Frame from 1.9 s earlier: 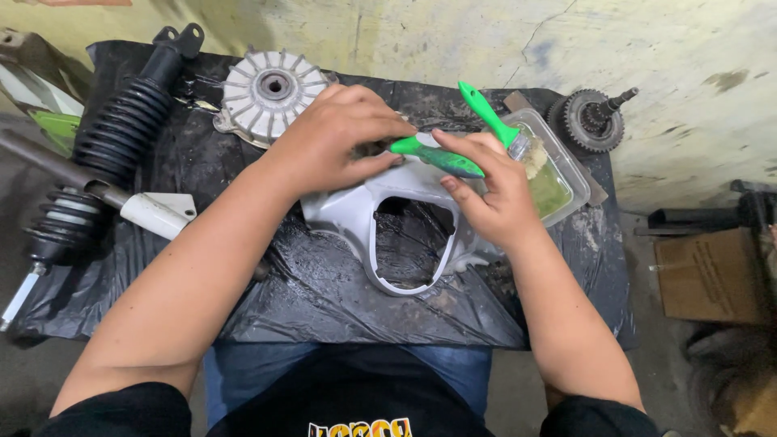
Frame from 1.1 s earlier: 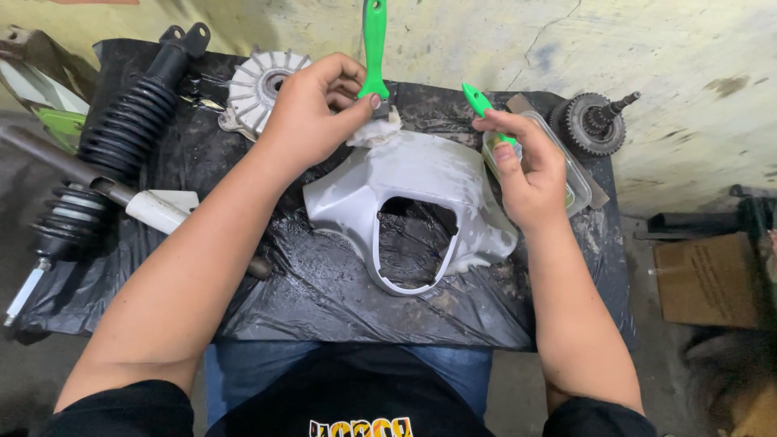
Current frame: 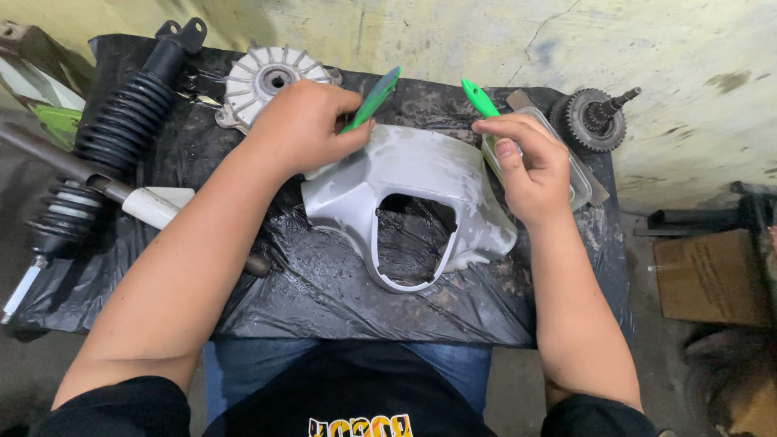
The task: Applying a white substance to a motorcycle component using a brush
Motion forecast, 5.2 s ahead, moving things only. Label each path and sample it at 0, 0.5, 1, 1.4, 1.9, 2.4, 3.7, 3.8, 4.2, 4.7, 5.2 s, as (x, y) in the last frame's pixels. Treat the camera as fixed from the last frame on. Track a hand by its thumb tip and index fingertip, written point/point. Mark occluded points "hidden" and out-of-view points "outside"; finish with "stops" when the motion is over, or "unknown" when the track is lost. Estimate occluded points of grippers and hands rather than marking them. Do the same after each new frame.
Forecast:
green-handled paintbrush: (356, 124) (349, 90) (365, 98) (381, 117) (378, 113) (380, 128) (375, 110) (374, 109) (363, 104) (353, 104) (354, 113)
left hand: (367, 127)/(344, 135) (369, 97)/(364, 95) (388, 109)/(390, 102) (390, 125)/(401, 120) (391, 122)/(402, 115) (390, 136)/(400, 129) (392, 119)/(395, 117) (391, 119)/(394, 117) (381, 111)/(383, 113) (378, 115)/(376, 117) (375, 127)/(374, 130)
right hand: (502, 138)/(480, 129) (500, 139)/(480, 130) (499, 140)/(478, 131) (498, 139)/(477, 132) (499, 139)/(478, 132) (498, 136)/(476, 130) (461, 176)/(461, 135) (444, 198)/(452, 127) (430, 212)/(441, 124) (434, 210)/(446, 116) (441, 193)/(448, 121)

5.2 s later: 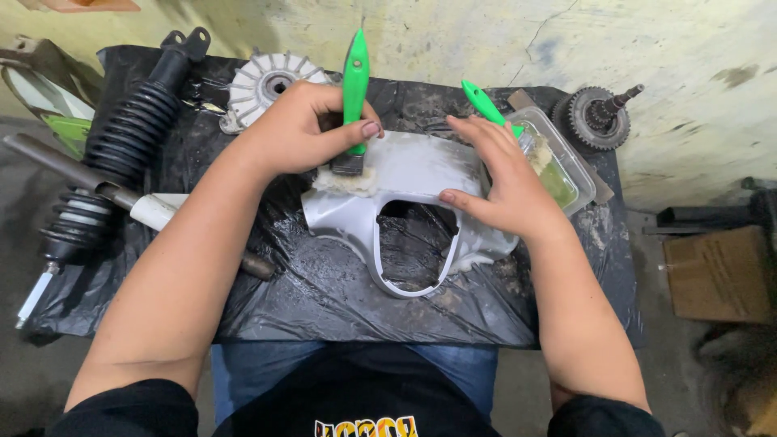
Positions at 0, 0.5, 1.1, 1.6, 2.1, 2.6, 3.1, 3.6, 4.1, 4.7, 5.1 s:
green-handled paintbrush: (353, 117) (353, 136) (350, 98) (344, 112) (352, 124) (354, 151) (356, 124) (372, 137) (405, 176) (463, 128) (437, 139)
left hand: (374, 131)/(373, 133) (375, 147)/(331, 149) (382, 103)/(365, 104) (360, 113)/(334, 128) (371, 126)/(329, 138) (376, 162)/(335, 163) (381, 130)/(346, 130) (401, 147)/(400, 125) (418, 181)/(409, 159) (366, 86)/(374, 72) (369, 89)/(379, 77)
right hand: (441, 195)/(447, 123) (449, 178)/(459, 117) (451, 174)/(459, 116) (452, 172)/(460, 113) (453, 173)/(460, 113) (453, 172)/(461, 114) (450, 174)/(459, 115) (449, 180)/(458, 125) (431, 193)/(423, 168) (526, 127)/(511, 128) (494, 148)/(462, 140)

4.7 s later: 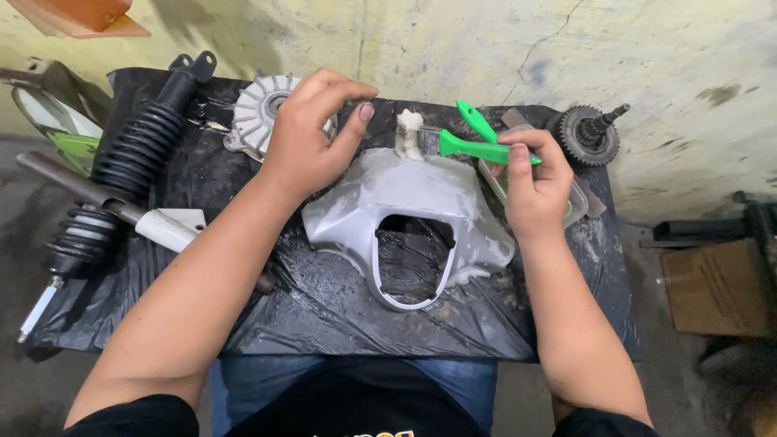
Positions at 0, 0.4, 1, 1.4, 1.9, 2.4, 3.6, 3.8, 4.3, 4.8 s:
green-handled paintbrush: (459, 146) (433, 156) (427, 169) (420, 172) (382, 222) (364, 223) (395, 219) (400, 232) (415, 246) (411, 223)
left hand: (366, 107)/(373, 94) (368, 109)/(378, 98) (356, 95)/(369, 89) (355, 95)/(370, 88) (347, 87)/(362, 84) stops
right hand: (519, 144)/(505, 146) (488, 164)/(458, 157) (483, 172)/(453, 170) (461, 194)/(440, 178) (415, 240)/(406, 219) (387, 253)/(379, 227) (418, 235)/(420, 224) (420, 256)/(425, 233) (446, 232)/(432, 243) (442, 222)/(431, 227)

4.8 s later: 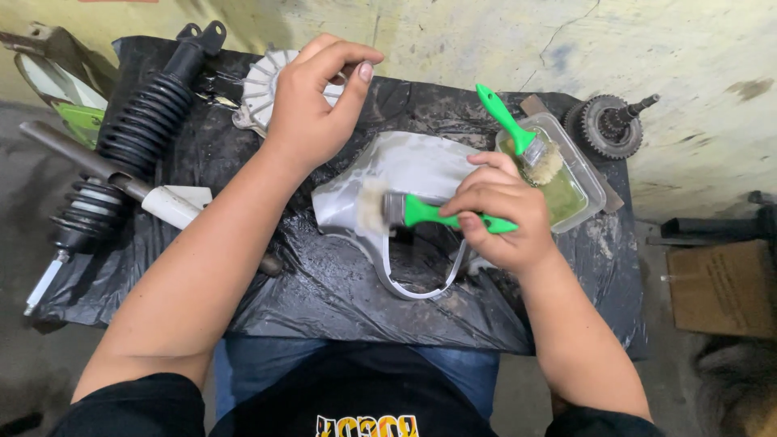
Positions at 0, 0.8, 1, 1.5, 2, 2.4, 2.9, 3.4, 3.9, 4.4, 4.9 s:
green-handled paintbrush: (426, 212) (395, 220) (395, 241) (391, 252) (401, 256) (428, 211) (466, 191) (532, 162) (538, 173) (562, 176) (561, 177)
left hand: (365, 67)/(380, 63) (366, 71)/(382, 65) (368, 71)/(383, 66) (365, 71)/(383, 65) (366, 72)/(382, 66) (366, 72)/(382, 67) (368, 75)/(383, 69) (390, 109)/(402, 105) (390, 111)/(402, 108) stops
right hand: (459, 213)/(445, 217) (418, 248)/(407, 237) (419, 248)/(406, 247) (408, 275)/(399, 265) (420, 275)/(412, 269) (469, 232)/(447, 226) (513, 201)/(485, 203) (599, 143)/(560, 161) (621, 137)/(571, 165) (663, 128)/(608, 153) (567, 139)/(549, 158)

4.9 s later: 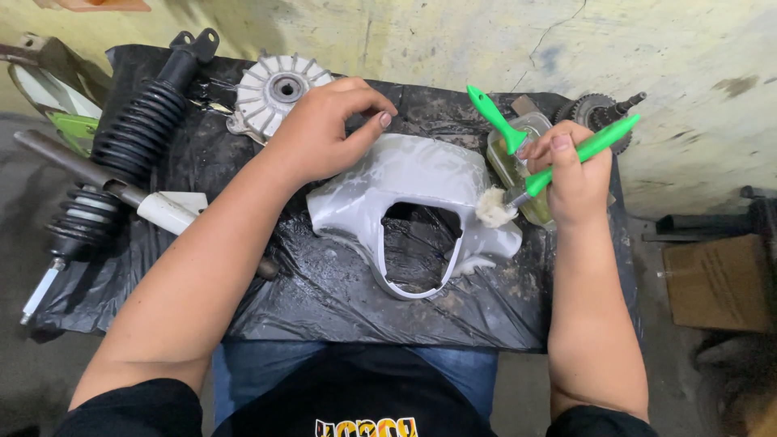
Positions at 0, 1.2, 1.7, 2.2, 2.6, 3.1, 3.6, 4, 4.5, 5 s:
green-handled paintbrush: (551, 174) (549, 166) (550, 151) (539, 176) (549, 180) (545, 182) (539, 171) (547, 154) (534, 156) (547, 177)
left hand: (382, 119)/(394, 115) (392, 136)/(394, 131) (391, 136)/(392, 132) (391, 139)/(392, 132) (391, 139)/(391, 134) stops
right hand: (556, 136)/(540, 155) (564, 132)/(539, 169) (563, 111)/(541, 147) (548, 146)/(526, 176) (560, 144)/(536, 181) (558, 140)/(533, 185) (562, 123)/(529, 167) (569, 117)/(542, 149) (551, 128)/(528, 149) (559, 135)/(536, 175)

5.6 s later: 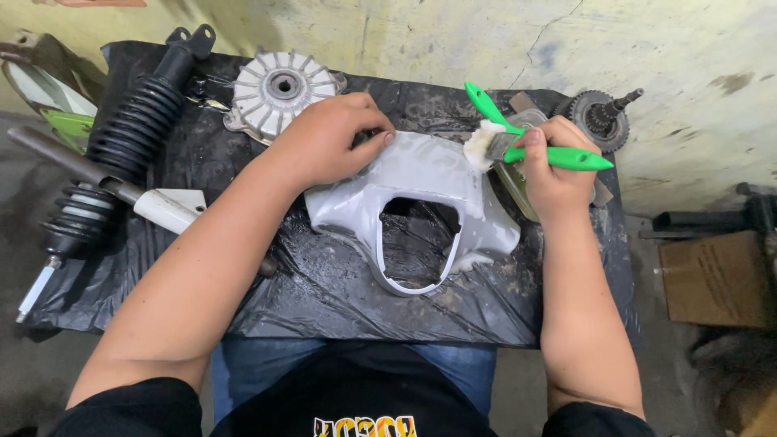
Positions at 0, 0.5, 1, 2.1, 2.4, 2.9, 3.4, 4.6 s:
green-handled paintbrush: (528, 153) (546, 172) (534, 152) (545, 178) (534, 159) (543, 168) stops
left hand: (385, 139)/(385, 136) (387, 139)/(383, 141) (389, 144)/(385, 143) (393, 212)/(388, 141) (393, 213)/(394, 141) (394, 211)/(400, 143) (399, 199)/(402, 136) (401, 194)/(402, 131)
right hand: (536, 128)/(520, 150) (559, 132)/(532, 173) (550, 122)/(526, 148) (555, 142)/(530, 180) (546, 129)/(526, 159) (554, 134)/(529, 168) stops

